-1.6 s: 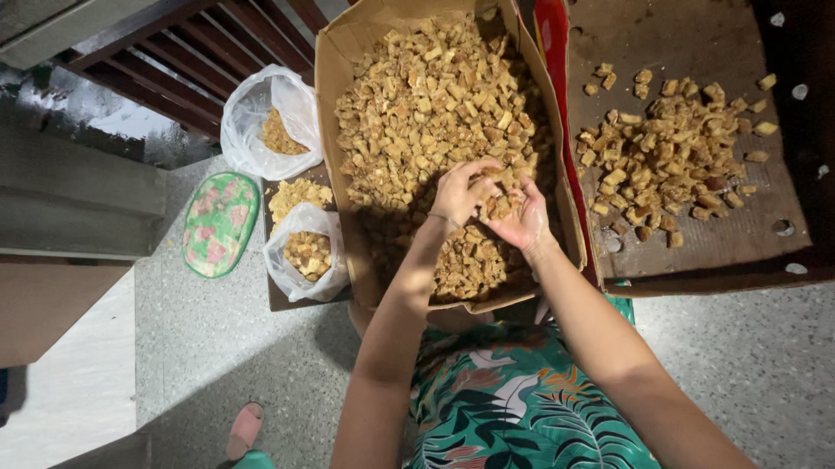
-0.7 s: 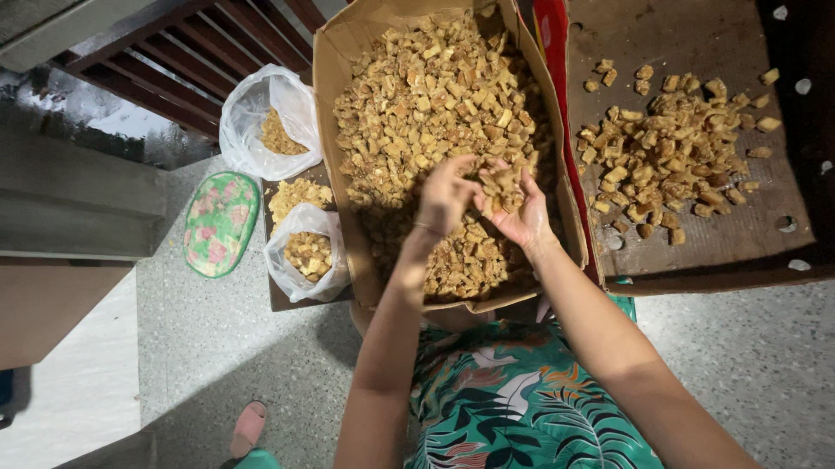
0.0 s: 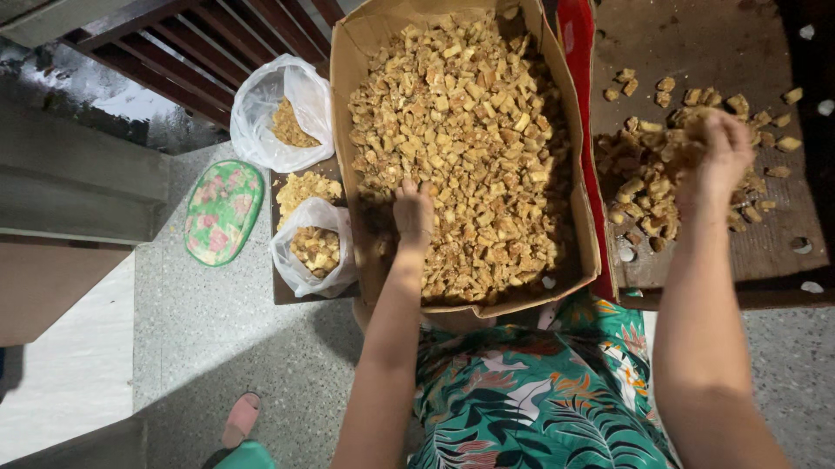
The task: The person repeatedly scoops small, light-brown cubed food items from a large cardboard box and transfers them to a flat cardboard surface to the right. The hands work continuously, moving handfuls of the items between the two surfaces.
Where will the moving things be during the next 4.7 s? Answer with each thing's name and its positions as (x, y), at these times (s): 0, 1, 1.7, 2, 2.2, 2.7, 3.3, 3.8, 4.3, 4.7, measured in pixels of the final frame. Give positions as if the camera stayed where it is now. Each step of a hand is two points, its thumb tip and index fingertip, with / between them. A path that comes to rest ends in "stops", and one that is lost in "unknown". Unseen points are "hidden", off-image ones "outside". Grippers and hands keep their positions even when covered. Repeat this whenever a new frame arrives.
handful of light-brown food cubes: hidden hidden hidden (479, 208) (481, 195) (510, 201) (526, 194) (521, 200) (510, 208) (520, 194)
left hand: (429, 188)/(420, 185) (502, 256)/(512, 222) (495, 264)/(491, 224) (468, 205)/(466, 196) (441, 163)/(459, 173) (503, 175)/(516, 160) (512, 189)/(526, 155) (510, 184)/(511, 172) (503, 178)/(503, 176) (499, 177)/(504, 154)
right hand: (713, 99)/(709, 99) (541, 166)/(535, 155) (499, 194)/(482, 170) (493, 191)/(483, 165) (508, 161)/(492, 164) (536, 173)/(498, 162) (540, 173)/(510, 164) (544, 166)/(512, 161) (518, 177)/(503, 177) (541, 175)/(514, 159)

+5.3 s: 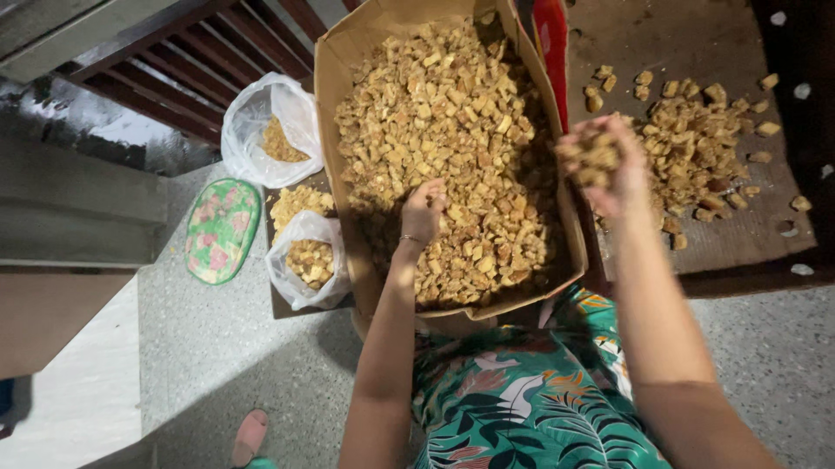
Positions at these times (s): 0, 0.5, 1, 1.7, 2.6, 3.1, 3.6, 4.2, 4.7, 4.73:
left hand: (442, 194)/(441, 180) (370, 126)/(358, 119) (409, 129)/(381, 126) (461, 205)/(448, 176) (498, 191)/(495, 177) (497, 192)/(492, 189) (473, 180)/(476, 178) (480, 209)/(479, 188) (470, 161)/(483, 161) (466, 159)/(483, 160)
right hand: (612, 126)/(598, 132) (572, 80)/(578, 71) (430, 112)/(447, 92) (502, 162)/(505, 158) (510, 172)/(484, 167) (530, 165)/(482, 163) (510, 169)/(485, 175) (528, 168)/(502, 164) (526, 164)/(488, 167) (525, 164)/(489, 167)

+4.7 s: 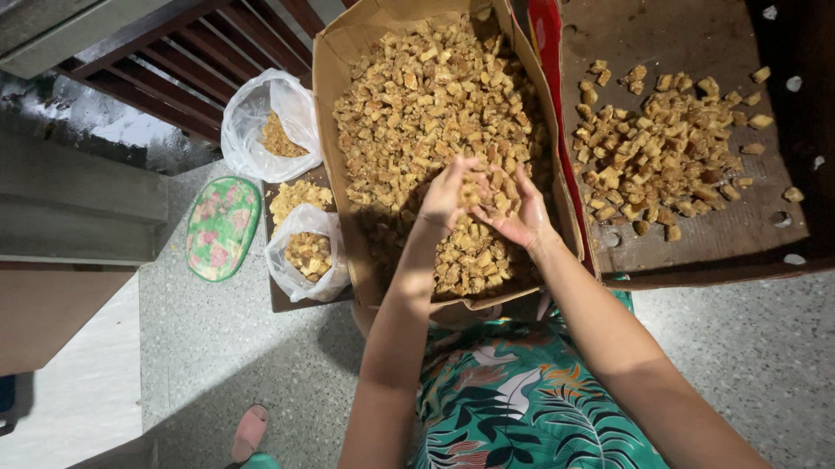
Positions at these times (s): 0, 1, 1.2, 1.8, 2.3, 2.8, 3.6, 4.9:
handful of light-brown food cubes: (494, 190) (519, 196) (506, 193) (511, 197) (496, 193) (492, 200) (503, 188) hidden
left hand: (463, 159)/(481, 160) (527, 205)/(527, 188) (491, 178)/(496, 171) (510, 202)/(514, 182) (483, 186)/(492, 164) (479, 179)/(488, 169) (471, 156)/(476, 145) (488, 215)/(468, 180)
right hand: (523, 164)/(487, 167) (526, 165)/(487, 170) (534, 163)/(489, 167) (534, 164)/(490, 166) (508, 175)/(493, 166) (496, 181)/(487, 177) (525, 169)/(504, 165) (478, 190)/(476, 175)

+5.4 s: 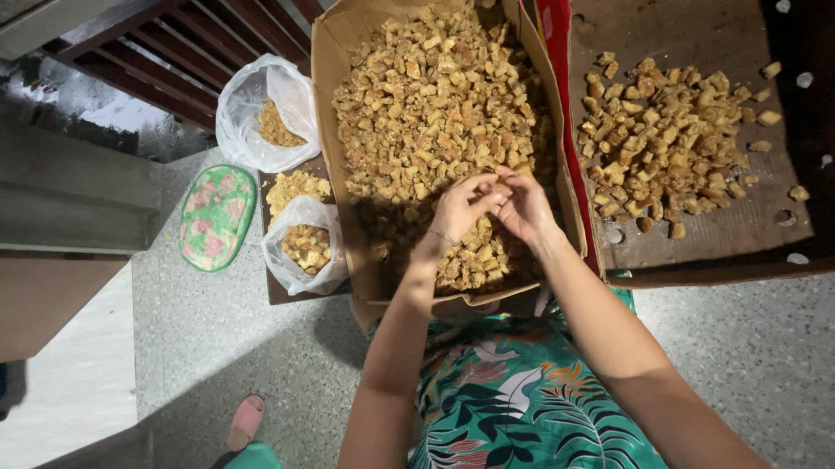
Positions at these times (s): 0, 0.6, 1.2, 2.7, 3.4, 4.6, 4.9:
handful of light-brown food cubes: (500, 193) (523, 190) (494, 191) (484, 199) (502, 197) stops
left hand: (489, 190)/(493, 183) (495, 237)/(478, 195) (496, 212)/(513, 159) (475, 179)/(476, 166) (485, 187)/(491, 165) (477, 193)/(498, 157) (487, 188)/(493, 156)
right hand: (508, 177)/(496, 172) (544, 167)/(532, 166) (527, 161)/(491, 164) (488, 186)/(478, 182) (523, 168)/(491, 166) (532, 168)/(500, 158) (530, 168)/(497, 158)

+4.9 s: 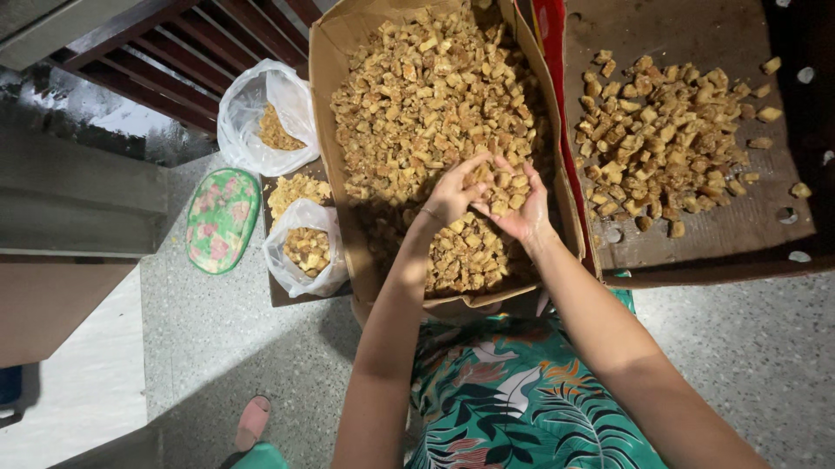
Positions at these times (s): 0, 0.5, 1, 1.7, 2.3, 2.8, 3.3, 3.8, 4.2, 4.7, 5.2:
handful of light-brown food cubes: hidden hidden hidden hidden (461, 186) (479, 177) (485, 187) (493, 187) (507, 185) stops
left hand: (484, 184)/(490, 152) (479, 175)/(490, 164) (461, 190)/(489, 156) (460, 194)/(411, 152) (463, 195)/(456, 172) (469, 177)/(470, 157) (486, 187)/(485, 162) (489, 188)/(481, 165) (491, 170)/(490, 172) (463, 137)/(485, 140) (487, 152)/(497, 147)
right hand: (527, 164)/(494, 155) (521, 166)/(492, 159) (532, 162)/(497, 155) (652, 85)/(686, 72) (489, 177)/(474, 172) (515, 160)/(489, 161) (500, 172)/(484, 168) (513, 164)/(491, 163) (544, 154)/(498, 154) (536, 156)/(489, 154) (528, 159)/(492, 160)

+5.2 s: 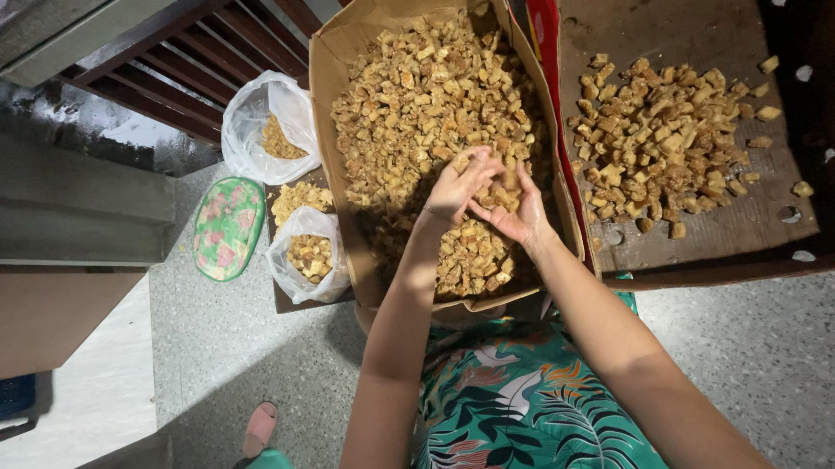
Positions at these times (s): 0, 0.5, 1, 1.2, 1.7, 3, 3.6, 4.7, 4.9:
handful of light-brown food cubes: (498, 190) (498, 195) (505, 191) (508, 191) (501, 194) (494, 205) (603, 126) hidden hidden
left hand: (481, 156)/(491, 151) (507, 179)/(496, 164) (491, 173)/(483, 148) (503, 206)/(505, 183) (495, 194)/(501, 174) (486, 180)/(486, 180) (435, 186)/(417, 170) (468, 176)/(471, 164) (443, 162)/(457, 161)
right hand: (522, 162)/(487, 164) (510, 168)/(489, 171) (524, 168)/(494, 163) (521, 168)/(493, 160) (515, 165)/(486, 165) (508, 169)/(476, 181) (636, 94)/(602, 104) (484, 180)/(477, 166) (485, 176)/(473, 171)

